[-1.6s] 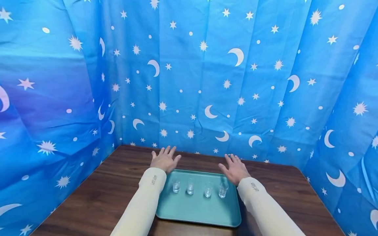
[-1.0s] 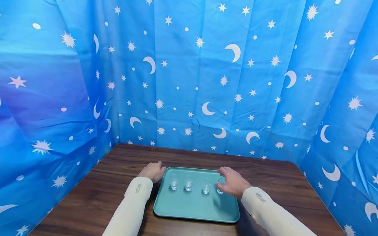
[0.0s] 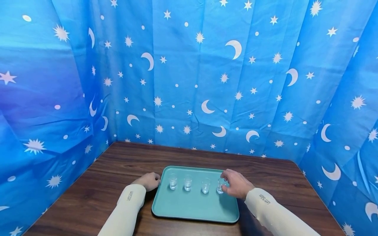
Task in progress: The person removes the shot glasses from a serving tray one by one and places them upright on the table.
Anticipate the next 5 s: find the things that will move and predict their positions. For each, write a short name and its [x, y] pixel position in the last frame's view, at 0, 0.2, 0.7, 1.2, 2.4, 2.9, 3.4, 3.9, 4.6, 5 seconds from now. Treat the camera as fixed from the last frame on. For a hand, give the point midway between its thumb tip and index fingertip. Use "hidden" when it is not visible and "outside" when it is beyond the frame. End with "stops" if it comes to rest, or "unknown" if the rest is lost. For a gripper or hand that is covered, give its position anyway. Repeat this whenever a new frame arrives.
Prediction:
clear shot glass: [221, 186] [222, 185] [229, 177] [241, 172] [240, 175] stops
clear shot glass: [206, 186] [206, 186] [206, 186] [206, 186] [206, 186] [206, 186] [206, 186] [206, 186] [220, 183] [235, 181]
right hand: [212, 180] [213, 179] [220, 173] [232, 168] [226, 167] [211, 173] [200, 180] [198, 180] [212, 177] [225, 176]

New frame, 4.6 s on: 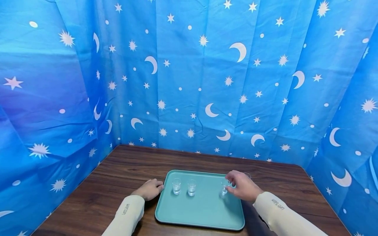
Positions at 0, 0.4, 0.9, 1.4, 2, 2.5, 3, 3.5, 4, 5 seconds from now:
clear shot glass: [224, 188] [240, 186] [249, 189] stops
clear shot glass: [191, 189] [191, 189] [191, 189] [191, 189] [191, 189] [191, 189] [191, 189] [191, 189] [191, 189] [218, 188]
right hand: [216, 182] [230, 181] [240, 184] [239, 185] [230, 179] [210, 178] [194, 177] [182, 181] [181, 184] [208, 182]

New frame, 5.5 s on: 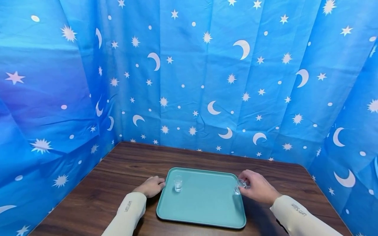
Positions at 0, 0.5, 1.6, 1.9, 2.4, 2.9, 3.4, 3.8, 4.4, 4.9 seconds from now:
clear shot glass: [240, 187] [252, 195] stops
clear shot glass: [178, 185] [178, 185] [178, 185] [178, 185] [178, 185] [178, 185] [178, 185] [178, 185] [179, 189] [192, 190]
left hand: [158, 182] [158, 182] [158, 184] [160, 182] [159, 178] [152, 183] stops
right hand: [229, 181] [241, 188] [242, 185] [237, 175] [217, 167] [191, 172] [173, 175] [165, 176] [168, 179] [181, 179]

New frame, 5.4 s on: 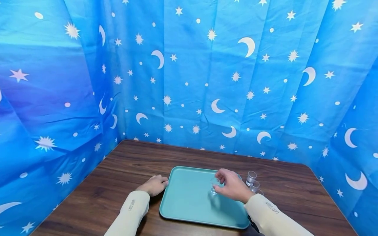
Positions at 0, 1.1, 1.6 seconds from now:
clear shot glass: [216, 188] [251, 201] [259, 211]
right hand: [205, 180] [243, 195] [252, 205]

